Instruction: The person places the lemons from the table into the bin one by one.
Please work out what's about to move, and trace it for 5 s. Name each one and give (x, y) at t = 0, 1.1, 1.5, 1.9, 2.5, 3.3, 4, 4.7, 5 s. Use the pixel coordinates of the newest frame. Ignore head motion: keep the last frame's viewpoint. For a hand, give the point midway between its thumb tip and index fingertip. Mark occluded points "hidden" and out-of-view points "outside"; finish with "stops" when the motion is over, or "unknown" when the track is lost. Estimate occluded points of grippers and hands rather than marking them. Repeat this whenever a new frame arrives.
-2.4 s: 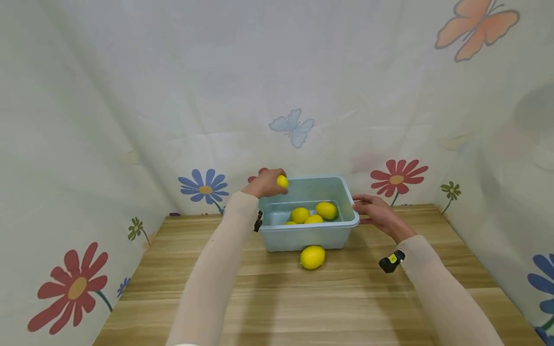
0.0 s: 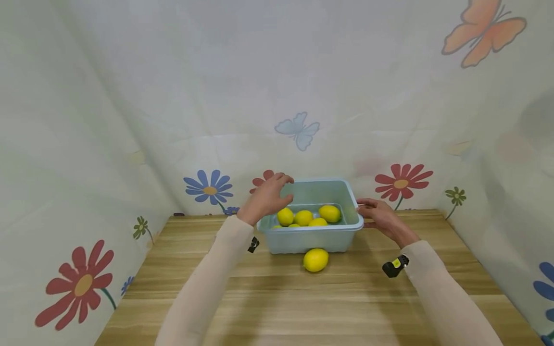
yellow lemon: (316, 259) (316, 259) (317, 261) (317, 262) (316, 275) (317, 275) (307, 239) (295, 209) (294, 199)
left hand: (287, 189) (314, 244) (316, 259) (317, 260) (315, 274) (315, 274) (307, 239) (296, 210) (295, 201)

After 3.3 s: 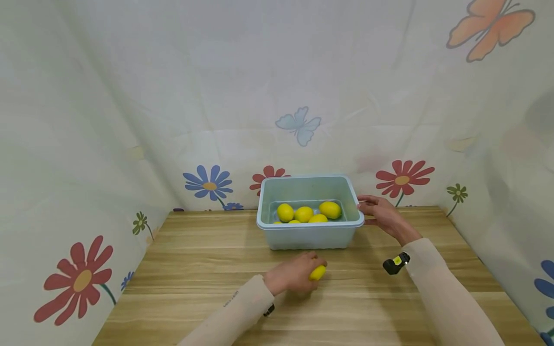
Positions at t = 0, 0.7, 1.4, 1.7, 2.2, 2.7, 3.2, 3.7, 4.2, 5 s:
yellow lemon: (317, 272) (307, 236) (296, 205) (295, 196) (293, 187) (289, 179) (286, 183) (281, 189) (278, 215) (278, 215)
left hand: (315, 271) (308, 236) (296, 207) (295, 198) (293, 189) (291, 181) (288, 183) (285, 186) (285, 187) (289, 190)

